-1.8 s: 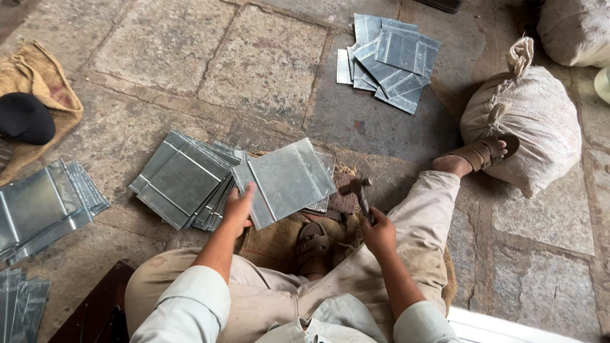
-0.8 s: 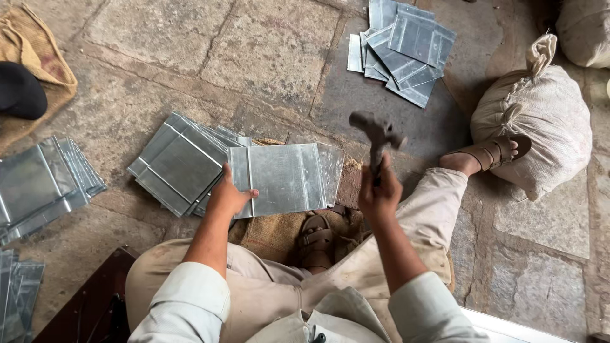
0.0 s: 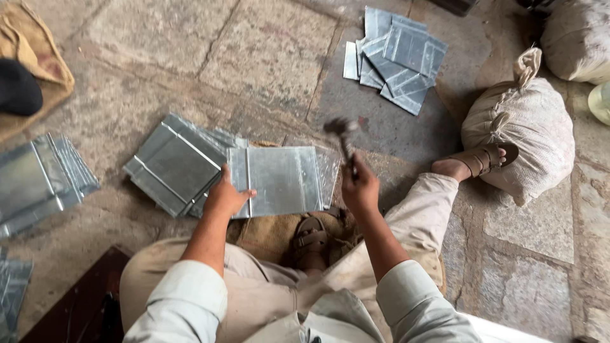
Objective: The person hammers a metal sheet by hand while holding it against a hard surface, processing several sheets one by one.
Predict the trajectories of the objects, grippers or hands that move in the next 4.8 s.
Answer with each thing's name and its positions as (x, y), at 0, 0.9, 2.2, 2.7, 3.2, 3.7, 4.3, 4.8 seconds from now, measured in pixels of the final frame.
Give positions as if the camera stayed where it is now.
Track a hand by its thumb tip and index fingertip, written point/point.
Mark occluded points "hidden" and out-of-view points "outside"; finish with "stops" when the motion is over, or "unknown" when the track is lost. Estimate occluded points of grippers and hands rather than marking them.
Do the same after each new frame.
galvanized metal sheet: (274, 181) (276, 178) (305, 183) (299, 186) (282, 182) (281, 177) (274, 167) (274, 174)
hammer: (348, 151) (339, 195) (365, 218) (366, 217) (365, 215) (430, 167) (350, 181) (334, 199)
left hand: (254, 194)/(220, 164) (256, 190)/(220, 165) (304, 181)/(299, 182) (280, 176)/(262, 144) (255, 186)/(250, 180) (261, 175)/(240, 175) (257, 171)/(230, 172) (254, 171)/(228, 170)
right hand: (348, 171)/(353, 156) (341, 204)/(345, 191) (360, 222)/(356, 219) (362, 223)/(358, 220) (363, 213)/(358, 215) (423, 187)/(417, 190) (352, 202)/(351, 199) (339, 214)/(342, 201)

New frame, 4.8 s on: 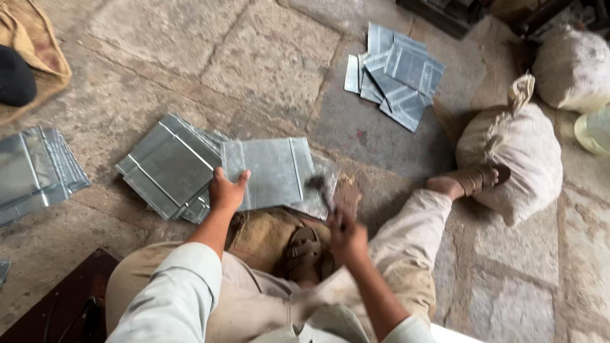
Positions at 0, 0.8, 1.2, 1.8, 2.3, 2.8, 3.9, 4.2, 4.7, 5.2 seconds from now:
galvanized metal sheet: (269, 173) (269, 169) (268, 171) (269, 169) (271, 172) (273, 172) (273, 177) (272, 177) (275, 179) (281, 179)
hammer: (329, 202) (410, 171) (334, 194) (326, 187) (320, 205) (330, 201) (387, 210) (344, 166) (327, 188) (328, 203)
left hand: (249, 169)/(221, 167) (250, 168)/(225, 169) (249, 169)/(223, 167) (250, 169)/(224, 168) (250, 170)/(224, 169) (253, 173)/(225, 161) (253, 175)/(227, 161) (252, 175)/(225, 160) (253, 176)/(225, 160) (259, 176)/(232, 160)
right hand: (333, 217)/(337, 205) (397, 202)/(395, 182) (339, 203)/(339, 197) (332, 205)/(330, 198) (325, 212)/(326, 203) (337, 211)/(338, 201) (350, 212)/(351, 199) (350, 190)/(346, 193) (332, 201)/(328, 205) (341, 212)/(341, 204)

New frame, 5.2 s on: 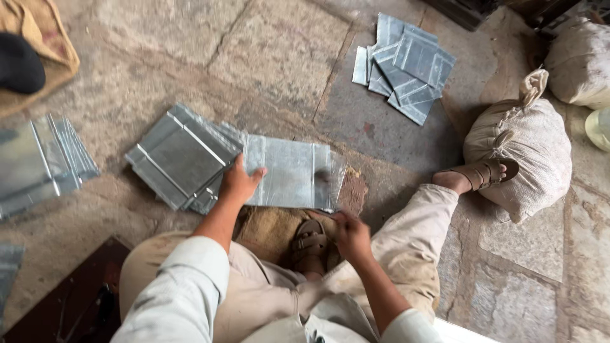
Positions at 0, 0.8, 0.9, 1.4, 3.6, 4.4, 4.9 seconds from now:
hammer: (334, 198) (365, 151) (435, 136) (378, 147) (349, 185) (352, 155) (338, 182)
right hand: (347, 207)/(346, 199) (370, 180)/(369, 167) (410, 184)/(410, 164) (383, 179)/(381, 171) (371, 195)/(375, 185) (360, 180)/(358, 182) (342, 194)/(341, 193)

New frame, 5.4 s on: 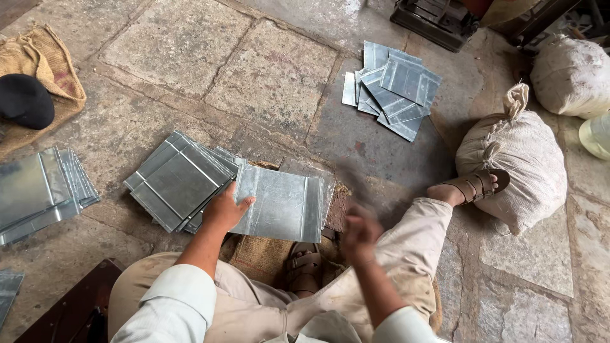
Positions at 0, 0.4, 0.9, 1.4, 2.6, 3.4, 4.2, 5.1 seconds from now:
galvanized metal sheet: (278, 204) (277, 204) (278, 205) (277, 203) (279, 204) (275, 199) (272, 192) (269, 184)
hammer: (357, 195) (404, 131) (371, 132) (331, 178) (334, 183) (389, 180) (337, 204) (320, 224)
left hand: (255, 200)/(231, 182) (254, 202)/(231, 184) (254, 202)/(230, 184) (253, 201)/(231, 184) (256, 200)/(235, 183) (247, 192)/(237, 188) (253, 191)/(230, 182) (246, 185)/(226, 177)
right hand: (363, 208)/(362, 192) (389, 180)/(384, 168) (371, 168)/(362, 172) (340, 197)/(338, 199) (339, 201)/(338, 199) (379, 206)/(374, 200) (333, 214)/(336, 208) (325, 234)/(330, 221)

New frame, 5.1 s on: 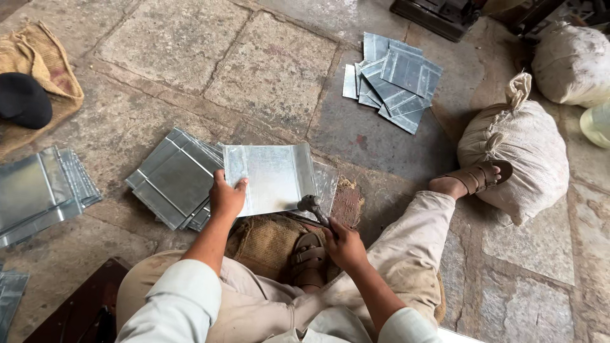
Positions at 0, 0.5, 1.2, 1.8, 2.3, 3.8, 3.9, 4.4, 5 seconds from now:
galvanized metal sheet: (270, 179) (268, 182) (266, 181) (271, 185) (270, 182) (274, 190) (274, 188) (300, 176) (292, 203)
hammer: (321, 218) (394, 181) (333, 205) (349, 193) (340, 194) (331, 182) (344, 182) (361, 237) (359, 239)
left hand: (246, 180)/(226, 173) (244, 181)/(227, 169) (242, 180)/(224, 166) (246, 182)/(225, 165) (245, 183)/(225, 165) (246, 189)/(227, 172) (244, 186)/(227, 176) (255, 188)/(256, 182) (264, 191)/(252, 199)
right hand: (327, 228)/(332, 215) (378, 198)/(374, 194) (336, 219)/(340, 207) (347, 210)/(349, 200) (341, 206)/(345, 193) (334, 193)/(336, 188) (343, 192)/(345, 194) (356, 238)/(354, 245) (355, 236)/(352, 241)

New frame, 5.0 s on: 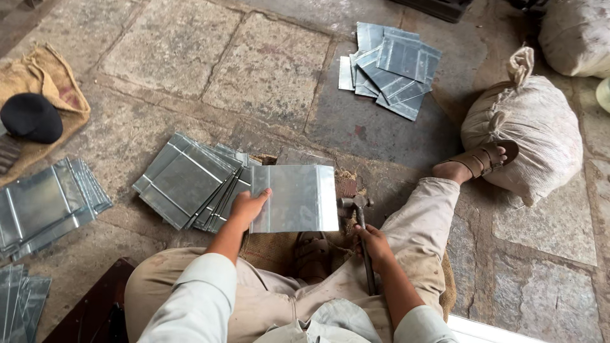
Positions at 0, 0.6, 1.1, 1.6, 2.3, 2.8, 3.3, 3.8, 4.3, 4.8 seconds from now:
galvanized metal sheet: (294, 198) (275, 181) (275, 178) (272, 182) (279, 187) (279, 189) (282, 189) stops
hammer: (362, 229) (386, 164) (344, 184) (324, 206) (353, 173) (344, 192) (324, 212) (370, 213) (440, 198) (406, 156)
left hand: (265, 188)/(254, 197) (259, 180)/(234, 189) (259, 177)/(235, 188) (257, 179)/(228, 181) (263, 183)/(236, 184) (263, 183)/(233, 181) stops
right hand: (358, 225)/(355, 231) (379, 186)/(382, 179) (344, 202)/(346, 202) (329, 214)/(332, 200) (359, 194)/(356, 184) (345, 203)/(342, 204) (335, 211)/(334, 203) (360, 212)/(353, 209) (396, 204)/(391, 195) (392, 190)/(385, 173)

